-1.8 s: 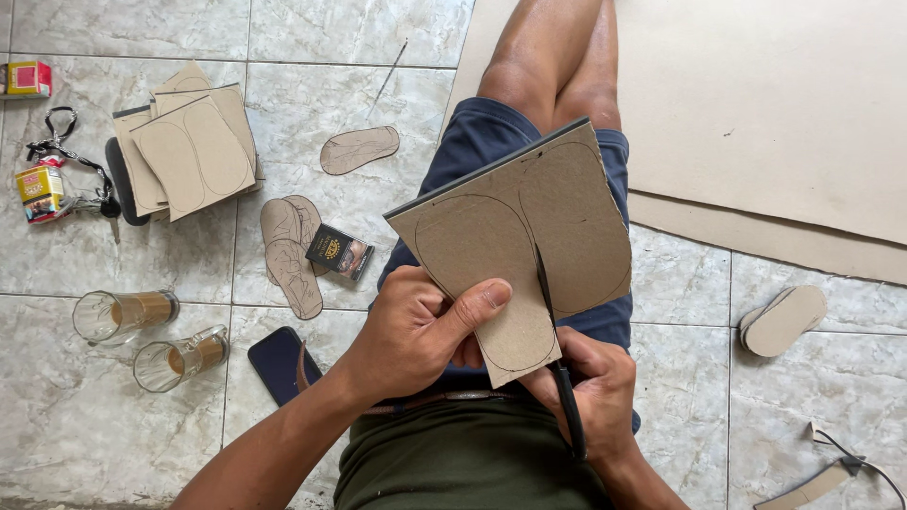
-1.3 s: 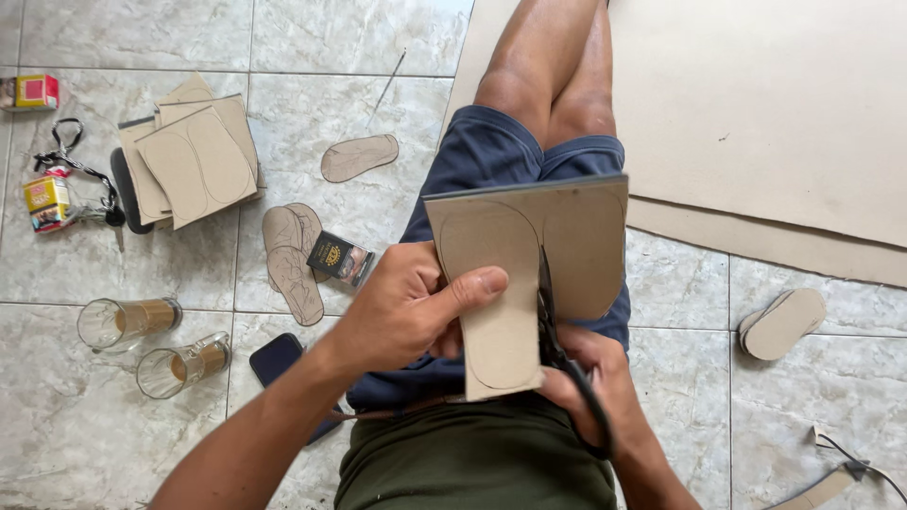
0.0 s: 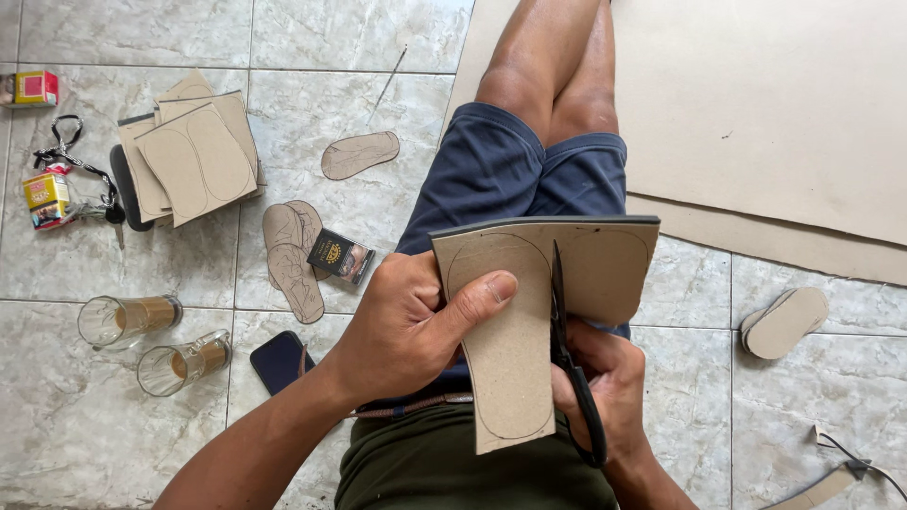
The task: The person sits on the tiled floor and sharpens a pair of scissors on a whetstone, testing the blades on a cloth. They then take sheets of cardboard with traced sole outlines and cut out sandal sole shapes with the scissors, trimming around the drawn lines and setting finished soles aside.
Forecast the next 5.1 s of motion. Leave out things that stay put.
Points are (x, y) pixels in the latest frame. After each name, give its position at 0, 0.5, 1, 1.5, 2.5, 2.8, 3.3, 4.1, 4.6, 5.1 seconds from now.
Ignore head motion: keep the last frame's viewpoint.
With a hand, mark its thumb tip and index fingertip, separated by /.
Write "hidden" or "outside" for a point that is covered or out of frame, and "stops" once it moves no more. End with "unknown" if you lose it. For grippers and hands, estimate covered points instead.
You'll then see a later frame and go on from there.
black scissors: (564, 354) (567, 360) (568, 364) (568, 374) (572, 362) (560, 359) (563, 359) (570, 366) (560, 370) (559, 378)
cardboard sole piece with dark backing: (505, 326) (496, 344) (485, 353) (465, 364) (455, 316) (444, 307) (443, 305) (444, 288) (449, 243) (453, 251)
cardboard piece with traced sole outline: (607, 269) (604, 285) (598, 293) (593, 315) hidden hidden hidden hidden hidden hidden
left hand: (501, 290)/(510, 298) (509, 299)/(521, 312) (507, 310)/(513, 323) (504, 326)/(491, 345) (502, 314)/(523, 319) (493, 295)/(512, 297) (507, 303)/(524, 312) (500, 309)/(512, 304) (459, 268)/(473, 268) (467, 275)/(476, 283)
right hand: (538, 365)/(537, 348) (530, 370)/(531, 348) (535, 376)/(545, 364) (531, 387)/(542, 365) (553, 396)/(532, 349) (540, 390)/(516, 344) (550, 394)/(524, 338) (570, 412)/(529, 335) (555, 417)/(523, 347) (544, 420)/(520, 367)

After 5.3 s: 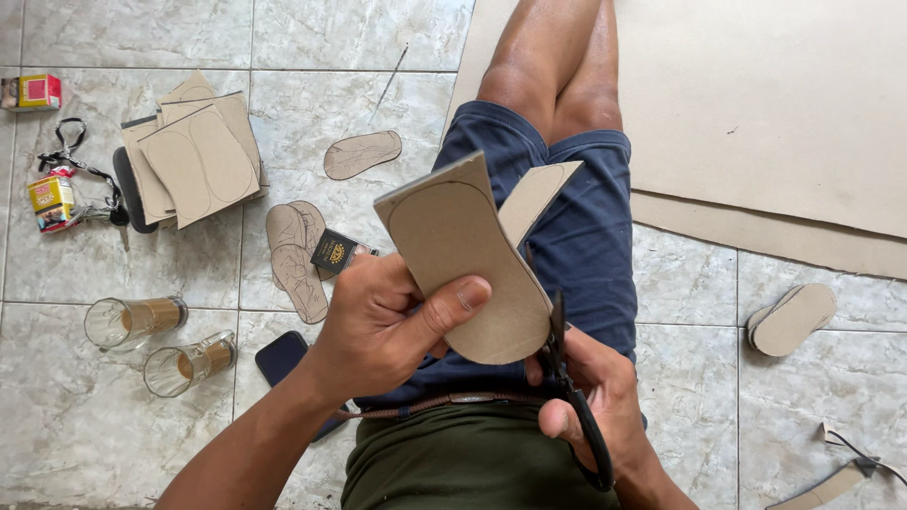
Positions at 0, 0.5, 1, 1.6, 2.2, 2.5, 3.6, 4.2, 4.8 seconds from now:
black scissors: (563, 378) (564, 378) (567, 376) (582, 383) (584, 343) (581, 330) (576, 387) (568, 379) (568, 377)
cardboard sole piece with dark backing: (465, 265) (481, 272) (489, 279) (518, 313) (537, 349) (539, 351) (518, 393) (479, 393) (453, 371)
left hand: (474, 288)/(485, 288) (487, 294)/(493, 298) (492, 299)/(504, 302) (514, 325)/(534, 326) (514, 313)/(533, 303) (520, 308)/(537, 306) (521, 331)/(529, 334) (514, 333)/(515, 348) (524, 280)/(517, 292)
right hand: (560, 424)/(531, 362) (561, 421)/(542, 379) (530, 390)/(540, 379) (539, 388)/(537, 354) (541, 394)/(544, 367) (548, 394)/(561, 383) (542, 393)/(543, 371) (534, 400)/(529, 363) (541, 410)/(539, 382)

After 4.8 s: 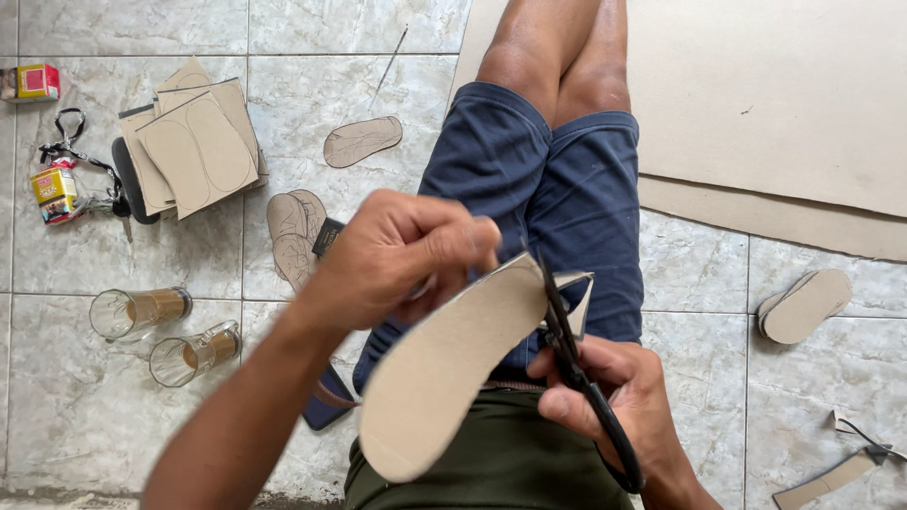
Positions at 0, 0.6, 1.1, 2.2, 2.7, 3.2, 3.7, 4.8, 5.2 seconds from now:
black scissors: (571, 368) (573, 352) (572, 356) (570, 375) (573, 376) (618, 349) (633, 327) (774, 322) (780, 366)
cardboard sole piece with dark backing: (451, 366) (453, 317) (439, 302) (428, 273) (432, 275) (506, 316) (533, 286) (701, 261) (801, 305)
cardboard piece with traced sole outline: hidden hidden hidden hidden hidden hidden (507, 354) (507, 354) (496, 325)
left hand: (523, 271)/(517, 283) (502, 300)/(524, 313) (494, 296)/(505, 307) (483, 306)/(486, 297) (483, 314)/(476, 311) (512, 315)/(522, 234) (520, 301)/(542, 258) (591, 263)/(623, 186) (521, 313)/(529, 269)
right hand: (543, 402)/(542, 373) (555, 385)/(525, 326) (553, 392)/(525, 336) (564, 424)/(528, 363) (553, 429)/(556, 386) (610, 398)/(557, 343) (588, 347)/(575, 323) (732, 324)/(713, 319) (768, 343)/(750, 354)

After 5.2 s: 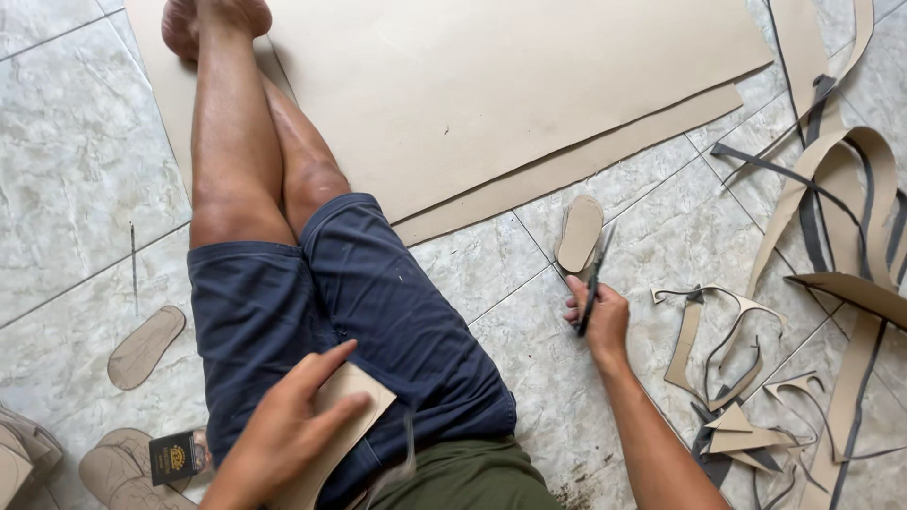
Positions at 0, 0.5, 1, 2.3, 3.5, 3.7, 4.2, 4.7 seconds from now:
black scissors: (591, 286) (408, 342) (422, 389) (384, 425) (380, 439) (381, 420) (350, 429) (358, 431)
cardboard piece with traced sole outline: (329, 432) (315, 358) (190, 466) outside outside outside (166, 497) (167, 483)
left hand: (356, 400)/(348, 355) (358, 399)/(378, 401) (200, 400)/(243, 380) (250, 435)/(283, 426) (254, 457)/(244, 479) (198, 404)/(243, 398) (254, 428)/(288, 423) (256, 430)/(284, 432)
right hand: (571, 277)/(571, 290) (378, 379)/(379, 359) (392, 405)/(377, 392) (357, 453)/(335, 426) (362, 484)/(358, 455) (361, 461)/(367, 430) (328, 470)/(326, 412) (336, 476)/(340, 428)

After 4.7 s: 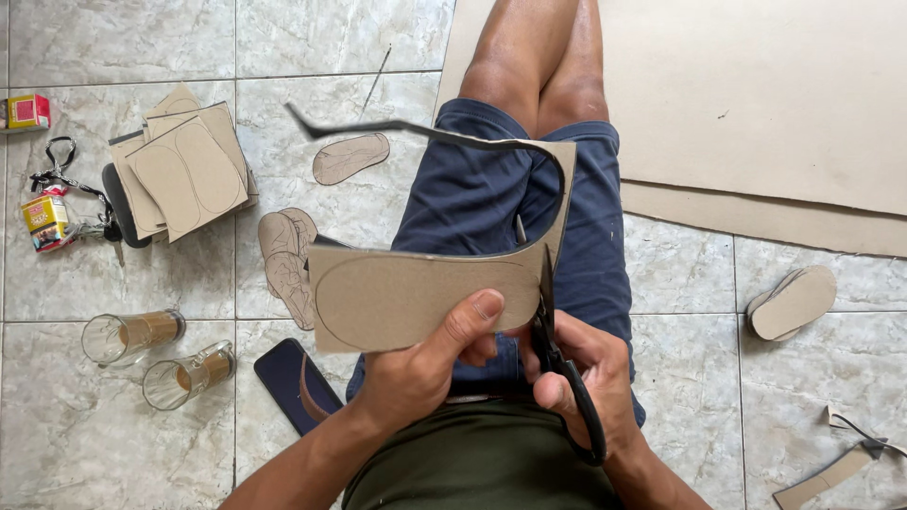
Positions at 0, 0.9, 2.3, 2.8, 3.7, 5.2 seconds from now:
black scissors: (556, 357) (548, 361) (554, 375) (561, 382) (584, 397) (561, 372)
cardboard piece with traced sole outline: (425, 297) (415, 268) (450, 255) (480, 284) (514, 335) (487, 385)
left hand: (488, 299)/(495, 314) (481, 308)/(473, 320) (468, 288)/(479, 297) (485, 314)/(493, 328) (506, 323)/(518, 340) (498, 331)/(513, 335)
right hand: (542, 387)/(518, 339) (542, 404)/(512, 348) (520, 402)/(529, 380) (519, 386)/(520, 366) (542, 385)/(534, 353) (530, 391)/(520, 352)

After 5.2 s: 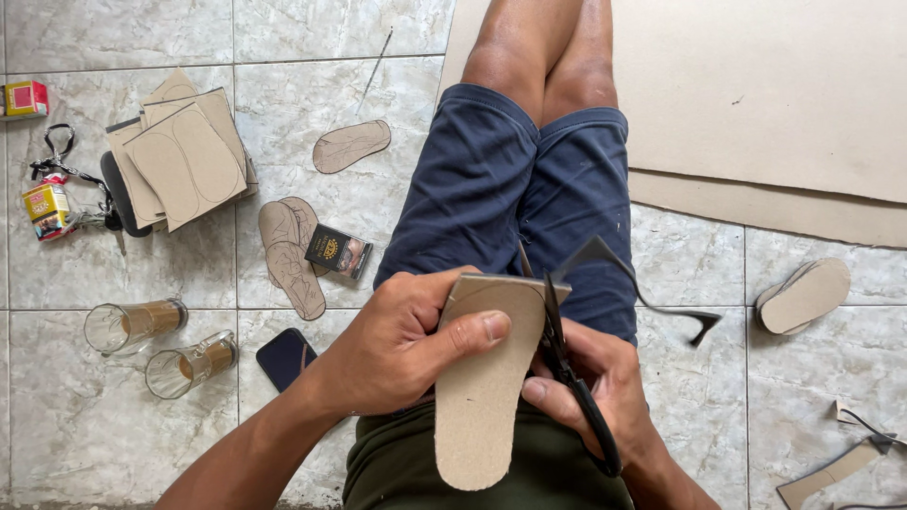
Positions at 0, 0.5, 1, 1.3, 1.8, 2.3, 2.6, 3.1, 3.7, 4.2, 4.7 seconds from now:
black scissors: (561, 366) (558, 368) (558, 351) (562, 362) (559, 362) (557, 366) (561, 371) (568, 384) (568, 384) (581, 366) (599, 315)
cardboard piece with traced sole outline: (485, 380) (449, 369) (442, 316) (430, 305) (433, 314) (423, 299) (426, 302) (425, 298) (428, 301) (430, 303) (515, 302)
left hand: (496, 325)/(511, 329) (479, 330)/(494, 331) (482, 306)/(505, 302) (476, 298)/(493, 304) (484, 313)/(495, 305) (476, 315)/(484, 317) (480, 328)/(482, 320) (466, 331)/(461, 325) (461, 333)/(447, 337) (465, 335)/(459, 336) (504, 300)/(520, 271)
right hand: (530, 385)/(520, 345) (530, 392)/(532, 374) (536, 380)/(517, 328) (540, 394)/(519, 348) (548, 399)/(529, 362) (534, 407)/(524, 368) (546, 416)/(526, 371) (542, 434)/(560, 401) (539, 431)/(567, 405) (544, 404)/(561, 388) (549, 344)/(545, 324)

